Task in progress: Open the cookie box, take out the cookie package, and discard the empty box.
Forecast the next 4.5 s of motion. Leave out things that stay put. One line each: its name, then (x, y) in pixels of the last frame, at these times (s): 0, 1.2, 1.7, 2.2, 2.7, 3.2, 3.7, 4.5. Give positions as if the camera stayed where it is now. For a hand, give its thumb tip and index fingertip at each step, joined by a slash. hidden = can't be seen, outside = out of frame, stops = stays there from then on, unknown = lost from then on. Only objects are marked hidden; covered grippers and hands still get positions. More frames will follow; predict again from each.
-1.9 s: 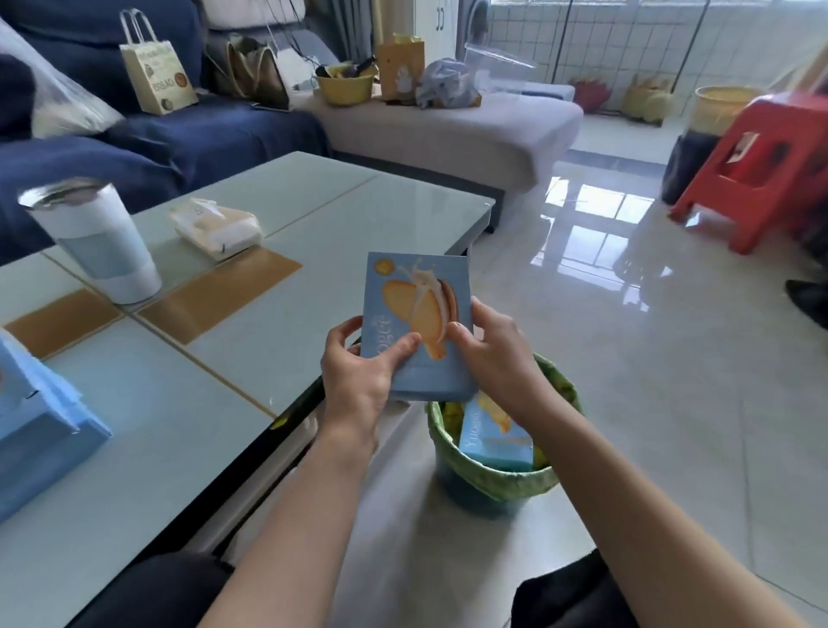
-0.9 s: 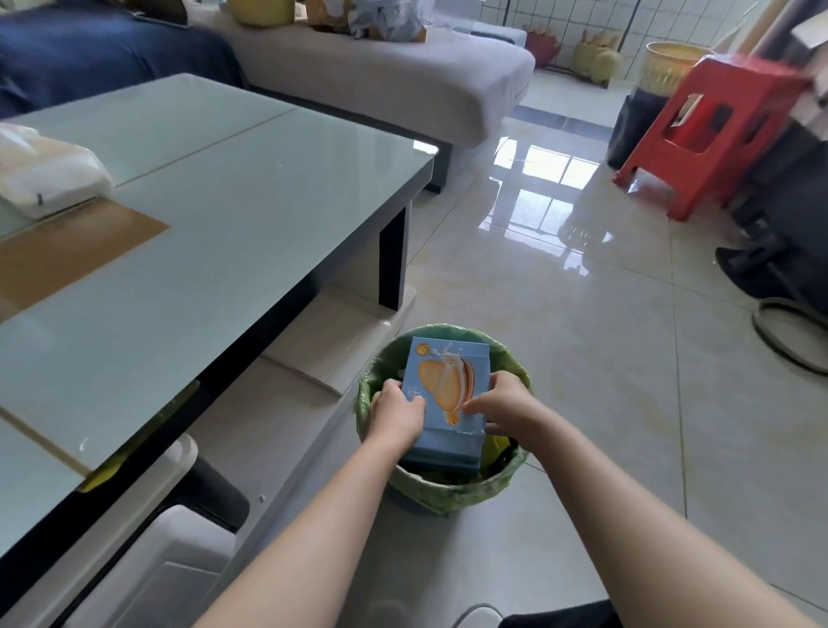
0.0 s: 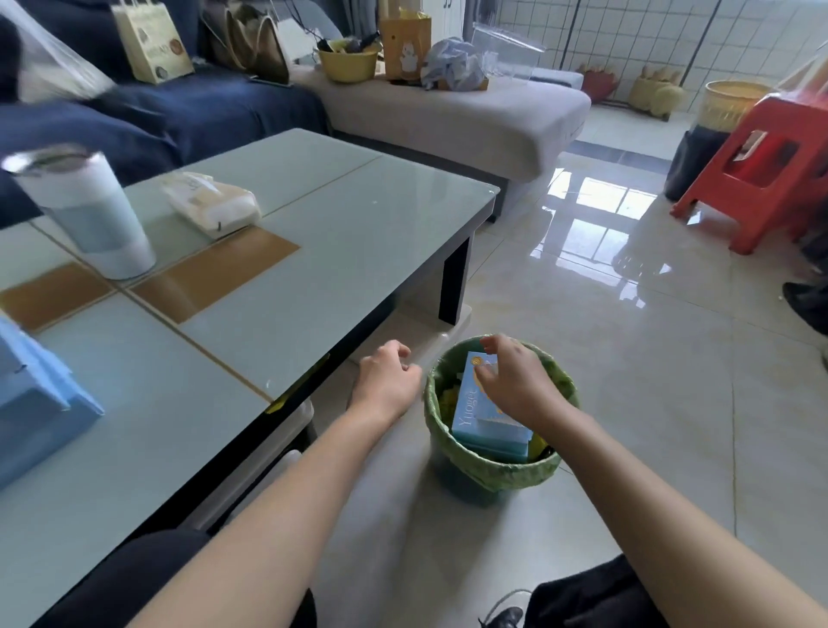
light blue cookie box: (21, 375) (21, 375) outside (101, 290) (159, 325) (156, 325) (151, 328) (202, 373)
left hand: (409, 360)/(405, 345) outside outside outside (77, 368)/(31, 337) (84, 376)/(8, 342) (84, 377)/(1, 343) (81, 352)/(79, 344)
right hand: (479, 359)/(483, 338) outside/(15, 340) outside/(21, 387) (44, 292)/(107, 297) (114, 339)/(120, 341) (103, 366)/(138, 333) (127, 366)/(125, 327) (88, 325)/(137, 318)

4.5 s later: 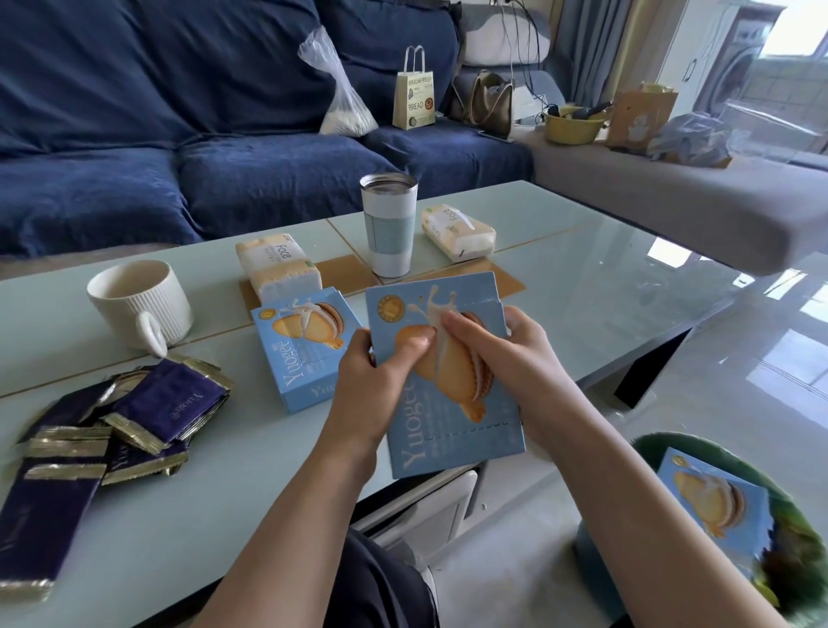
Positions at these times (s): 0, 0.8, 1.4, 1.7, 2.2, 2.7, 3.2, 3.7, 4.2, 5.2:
light blue cookie box: (444, 373) (438, 378) (446, 347) (432, 340) (424, 333) (423, 317) (431, 324) (429, 332) (420, 334) (134, 358)
bunch of purple cookie packets: hidden hidden hidden hidden hidden hidden hidden (432, 303) (425, 301) (101, 297)
left hand: (427, 333)/(416, 325) (435, 336)/(413, 326) (451, 349)/(379, 296) (432, 343)/(379, 300) (444, 339)/(401, 299) (450, 347)/(436, 306) (424, 321)/(412, 296) (365, 303)/(371, 308) (369, 318)/(370, 323) (91, 356)/(73, 341)
right hand: (444, 315)/(455, 318) (453, 320)/(445, 332) (481, 306)/(466, 327) (498, 322)/(478, 320) (463, 323)/(445, 312) (457, 313)/(432, 297) (462, 310)/(440, 300) (477, 309)/(451, 302) (476, 309)/(444, 301) (145, 320)/(195, 299)

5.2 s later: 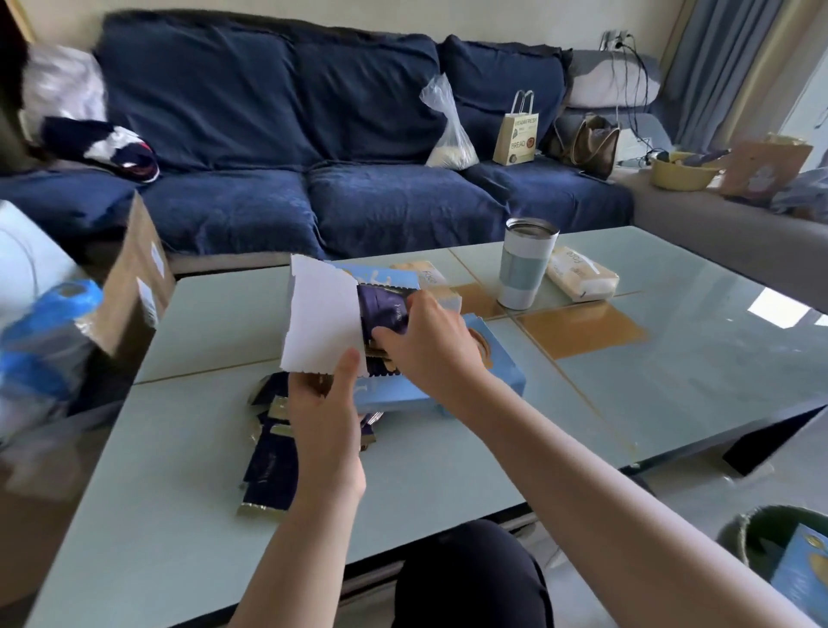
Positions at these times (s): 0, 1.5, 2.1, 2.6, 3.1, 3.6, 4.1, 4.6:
light blue cookie box: (375, 356) (292, 364) (299, 375) (325, 377) (331, 364) (337, 360) (330, 363) (311, 358)
bunch of purple cookie packets: (384, 311) (385, 303) (406, 402) (428, 431) stops
bunch of purple cookie packets: hidden (294, 347) (300, 360) (332, 366) (350, 354) (359, 362) (381, 326) (401, 351)
left hand: (352, 350)/(340, 338) (263, 364)/(244, 350) (264, 377)/(246, 359) (293, 382)/(285, 367) (328, 373)/(304, 357) (328, 373)/(297, 352) (302, 374)/(285, 355) (269, 376)/(250, 355)
right hand: (381, 328)/(407, 316) (397, 310)/(392, 298) (413, 392)/(421, 360) (403, 351)/(397, 325) (345, 375)/(364, 360) (338, 375)/(366, 329) (370, 338)/(386, 327) (395, 349)/(417, 333)

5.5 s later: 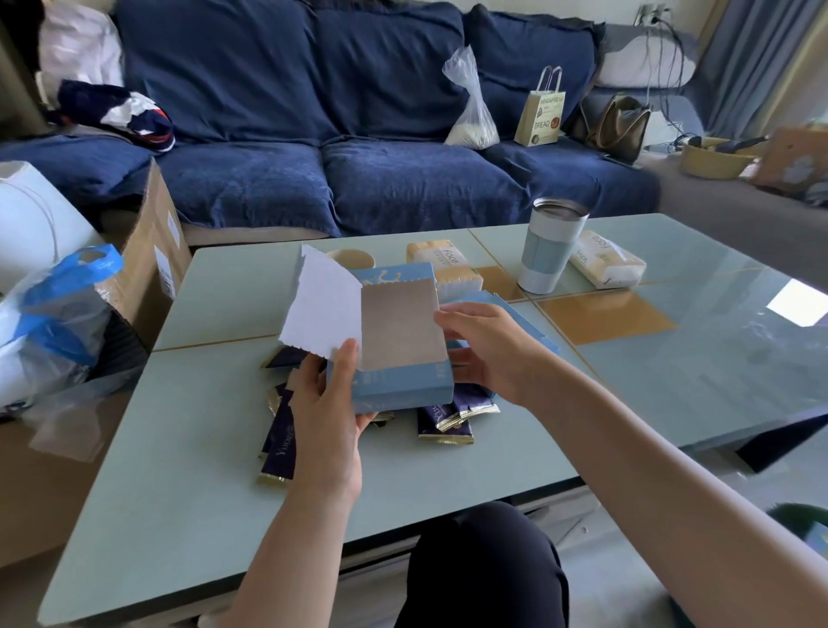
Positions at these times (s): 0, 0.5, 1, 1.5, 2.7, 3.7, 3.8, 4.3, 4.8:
light blue cookie box: (391, 337) (486, 334) (598, 348) (808, 397) outside outside stops
left hand: (355, 342)/(350, 334) (436, 352)/(437, 331) (573, 353)/(524, 330) (768, 396)/(700, 357) outside (732, 440)/(738, 441) (694, 418)/(701, 420) (519, 354)/(522, 352) (475, 344)/(454, 325)
right hand: (432, 317)/(422, 323) (527, 315)/(514, 314) (665, 316)/(632, 331) outside/(817, 391) outside outside/(819, 436) (777, 433)/(766, 413) (593, 361)/(586, 350) (529, 324)/(533, 320)

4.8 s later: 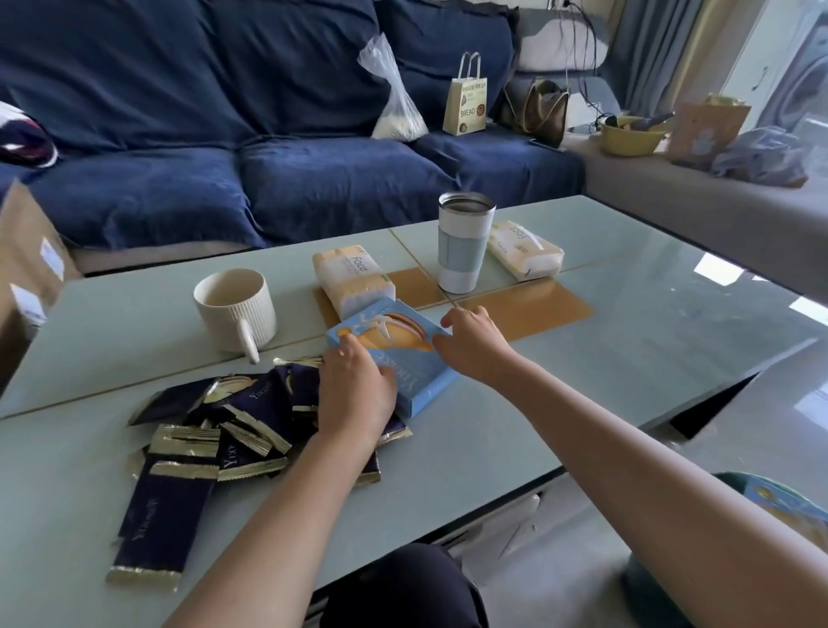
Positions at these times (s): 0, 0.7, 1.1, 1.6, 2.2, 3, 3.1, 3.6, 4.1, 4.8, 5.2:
light blue cookie box: (395, 347) (417, 339) (487, 327) (519, 342) (512, 347) (506, 378) (510, 381) (537, 399) (535, 403) (524, 402) (519, 399)
left hand: (380, 364)/(357, 345) (416, 349)/(385, 315) (469, 348)/(430, 311) (520, 362)/(478, 323) (515, 373)/(467, 328) (501, 354)/(490, 350) (506, 354)/(494, 352) (527, 354)/(517, 358) (527, 358)/(518, 358) (531, 360)/(513, 355) (528, 358)/(506, 353)
right hand: (438, 333)/(446, 326) (447, 328)/(452, 350) (529, 315)/(521, 342) (541, 354)/(541, 360) (523, 376)/(527, 357) (547, 392)/(537, 364) (543, 377)/(540, 367) (543, 347)/(551, 340) (538, 353)/(549, 345) (548, 351)/(538, 349) (559, 347)/(535, 347)

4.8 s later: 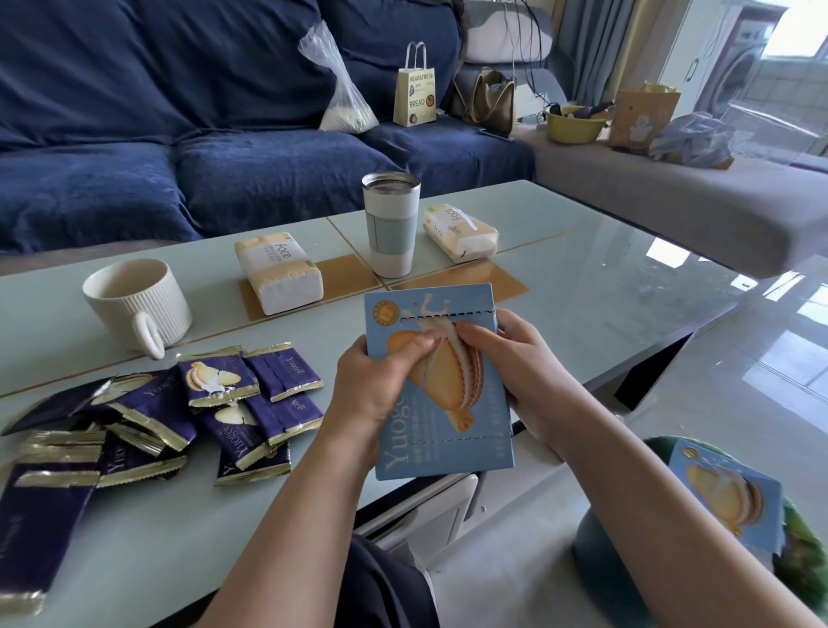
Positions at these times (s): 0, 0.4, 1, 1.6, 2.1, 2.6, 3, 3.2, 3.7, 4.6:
light blue cookie box: (439, 378) (433, 376) (455, 341) (445, 332) (451, 334) (453, 340) (449, 340) (449, 334) (456, 342) (440, 342)
left hand: (439, 333)/(425, 331) (435, 332)/(418, 329) (440, 340)/(420, 334) (420, 337)/(407, 326) (425, 334)/(402, 303) (425, 336)/(399, 294) (421, 336)/(395, 295) (424, 333)/(395, 287) (468, 357)/(408, 294) (411, 331)/(414, 307)
right hand: (457, 323)/(451, 323) (468, 319)/(447, 321) (497, 300)/(475, 318) (484, 335)/(488, 345) (493, 320)/(511, 323) (493, 323)/(499, 325) (493, 311)/(490, 313) (506, 310)/(500, 321) (512, 298)/(513, 304) (437, 347)/(442, 310)

